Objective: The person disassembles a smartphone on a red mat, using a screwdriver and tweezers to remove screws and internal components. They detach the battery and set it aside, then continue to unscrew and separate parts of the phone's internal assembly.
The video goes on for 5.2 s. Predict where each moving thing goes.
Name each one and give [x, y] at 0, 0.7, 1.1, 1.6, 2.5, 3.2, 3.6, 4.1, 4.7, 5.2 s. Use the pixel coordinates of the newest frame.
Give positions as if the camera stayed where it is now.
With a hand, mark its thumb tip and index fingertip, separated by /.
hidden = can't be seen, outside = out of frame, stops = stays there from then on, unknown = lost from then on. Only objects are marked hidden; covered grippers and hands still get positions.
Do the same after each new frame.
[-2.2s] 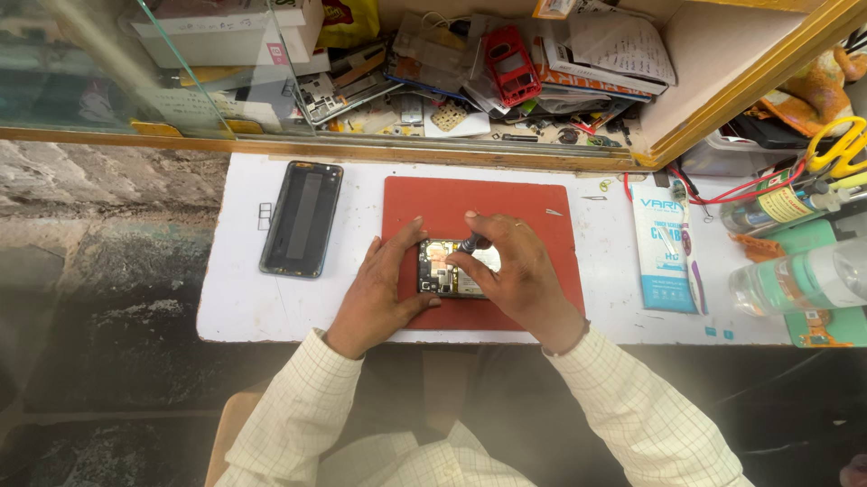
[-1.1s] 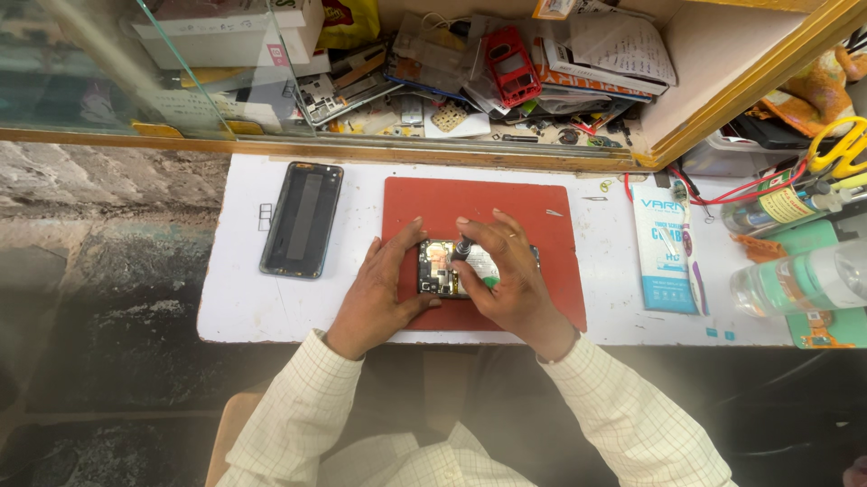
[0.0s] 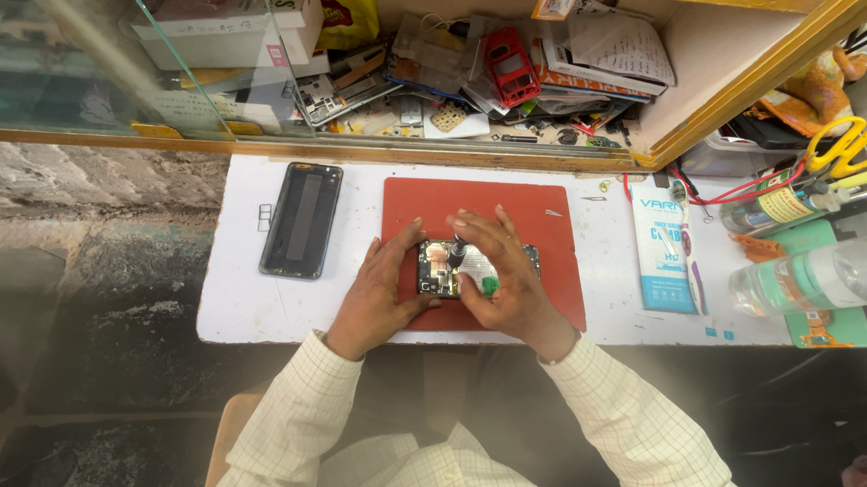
silver precision screwdriver: [457, 252] [458, 249] [464, 249] [505, 235] [543, 233] [551, 239] [550, 241] stops
left hand: [440, 305]/[418, 220] [441, 306]/[419, 220] [436, 302]/[428, 238] [449, 276]/[442, 256] [402, 204]/[400, 201] [400, 219]/[397, 219] [395, 205]/[389, 209] [406, 210]/[388, 200] [357, 213]/[353, 218] [343, 220]/[344, 217]
right hand: [462, 275]/[460, 230] [450, 270]/[464, 219] [463, 269]/[468, 222] [495, 253]/[541, 202] [525, 251]/[579, 208] [534, 255]/[589, 214] [533, 257]/[586, 216] stops

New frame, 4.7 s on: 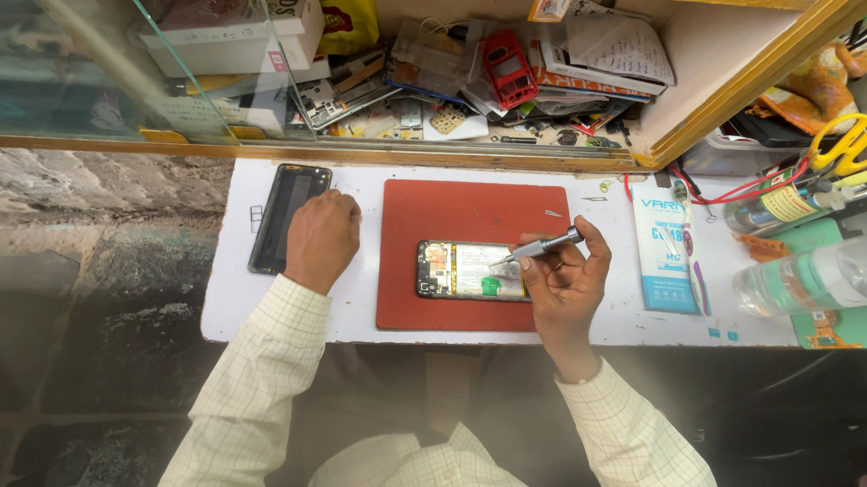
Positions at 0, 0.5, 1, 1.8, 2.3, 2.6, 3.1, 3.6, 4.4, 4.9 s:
silver precision screwdriver: [540, 246] [540, 247] [528, 244] [480, 221] [479, 219] [460, 222] [452, 216] [451, 219] [446, 225] [454, 223]
left hand: [355, 216]/[351, 221] [340, 223]/[341, 220] [422, 304]/[406, 253] [432, 309]/[419, 236] stops
right hand: [523, 262]/[575, 220] [523, 263]/[576, 221] [515, 259]/[563, 215] [471, 237]/[503, 191] [470, 236]/[500, 190] [455, 238]/[471, 192] [452, 230]/[451, 198] [436, 233]/[437, 186] [439, 245]/[437, 192] [440, 243]/[445, 191]

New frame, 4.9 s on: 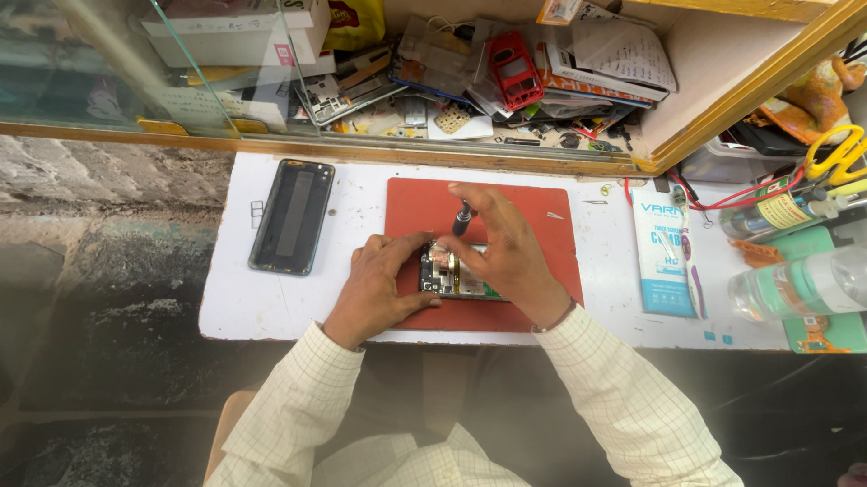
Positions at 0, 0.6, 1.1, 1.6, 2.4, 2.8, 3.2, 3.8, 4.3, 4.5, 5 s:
silver precision screwdriver: [462, 221] [464, 221] [463, 221] [477, 218] [489, 233] [492, 235] [539, 241] [589, 253] [591, 266] stops
left hand: [439, 307]/[430, 235] [438, 307]/[429, 236] [438, 308]/[429, 236] [438, 309]/[429, 237] [432, 267]/[427, 244] [394, 234]/[389, 231] [347, 220]/[345, 212] [376, 234]/[371, 218] [435, 303]/[431, 234] stops
right hand: [448, 240]/[455, 188] [465, 235]/[449, 194] [454, 241]/[455, 197] [463, 226]/[475, 200] [479, 249]/[495, 217] [482, 250]/[504, 221] [528, 252]/[553, 229] [577, 260]/[615, 236] [583, 270]/[622, 249] [582, 271]/[621, 251] [577, 272]/[612, 253]

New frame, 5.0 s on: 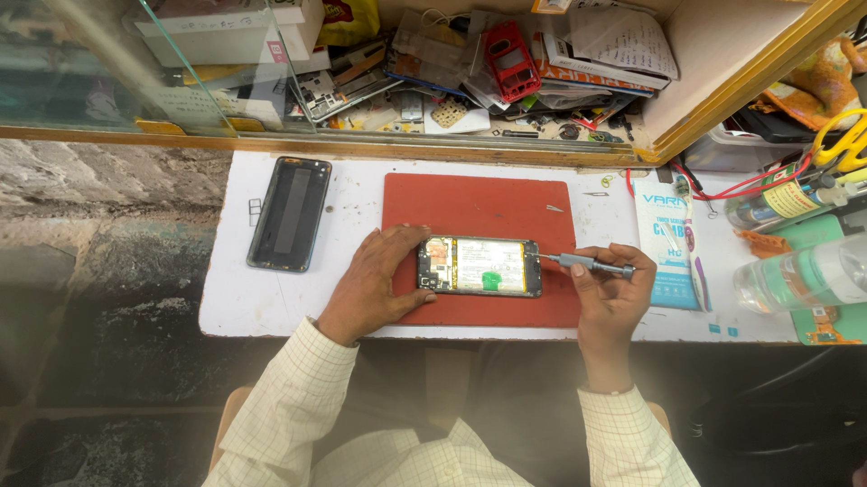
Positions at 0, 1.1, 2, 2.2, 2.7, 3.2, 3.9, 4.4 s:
silver precision screwdriver: [587, 262] [601, 243] stops
small flat metal pry tool: hidden hidden hidden hidden hidden hidden [642, 220] [466, 236]
right hand: [576, 267]/[612, 247] [593, 249]/[610, 256] [614, 197]/[610, 188] [642, 196]/[641, 188] [708, 286]/[714, 275] [684, 284]/[696, 277] [643, 226]/[645, 207] [474, 238]/[468, 227]

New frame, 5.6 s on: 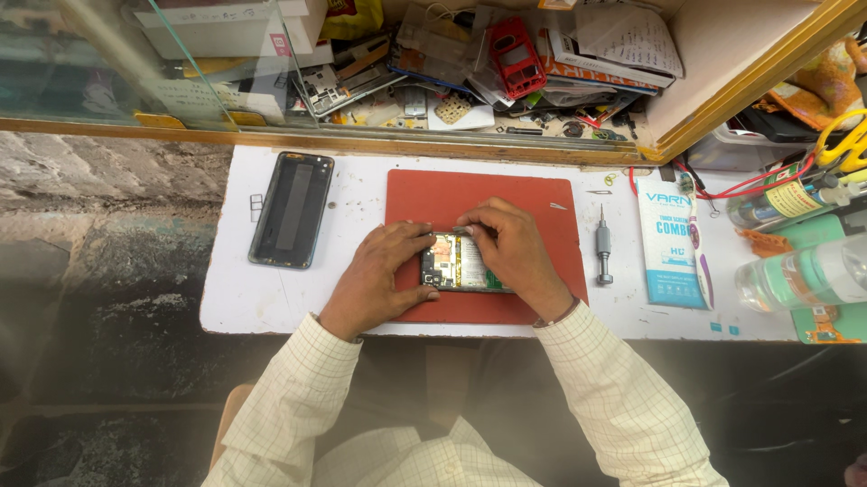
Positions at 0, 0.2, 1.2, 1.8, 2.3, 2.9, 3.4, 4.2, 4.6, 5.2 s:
small flat metal pry tool: [461, 230] [461, 230] [457, 231] [456, 230] [458, 230] [462, 223] [462, 225] [472, 216] [528, 244] [523, 245]
thin metal bracket strip: hidden hidden hidden hidden [454, 247] [380, 222] [370, 210] [359, 211] stops
left hand: [436, 300]/[433, 239] [436, 300]/[433, 239] [436, 298]/[433, 239] [452, 274]/[442, 230] [463, 264]/[449, 234] [378, 204]/[376, 203] [375, 196]/[367, 192] [399, 255]/[386, 238] [442, 299]/[429, 225] [444, 303]/[429, 229]
right hand: [473, 228]/[463, 223] [472, 229]/[462, 223] [466, 225]/[458, 222] [466, 225]/[458, 222] [469, 225]/[459, 222] [472, 219]/[465, 214] [471, 222]/[464, 216] [482, 216]/[473, 207] [539, 250]/[536, 238] [533, 253]/[531, 241]

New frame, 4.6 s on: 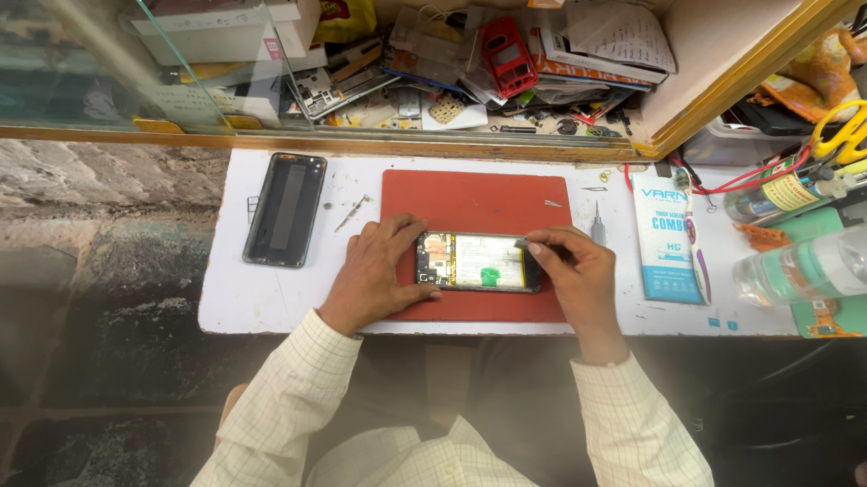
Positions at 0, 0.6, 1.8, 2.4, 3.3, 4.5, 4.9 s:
opened smartphone with exposed battery: [477, 261] [477, 262] [480, 257] [479, 208] stops
small flat metal pry tool: [522, 243] [517, 244] hidden hidden [653, 232] [505, 176] [503, 176]
left hand: [437, 300]/[423, 226] [439, 303]/[423, 230] [432, 294]/[430, 215] [478, 206]/[481, 183] stops
right hand: [532, 249]/[529, 237] [526, 252]/[524, 240] [507, 270]/[506, 222] [498, 226]/[505, 211] [656, 238]/[667, 237] [517, 180]/[508, 165] [517, 181]/[506, 166]

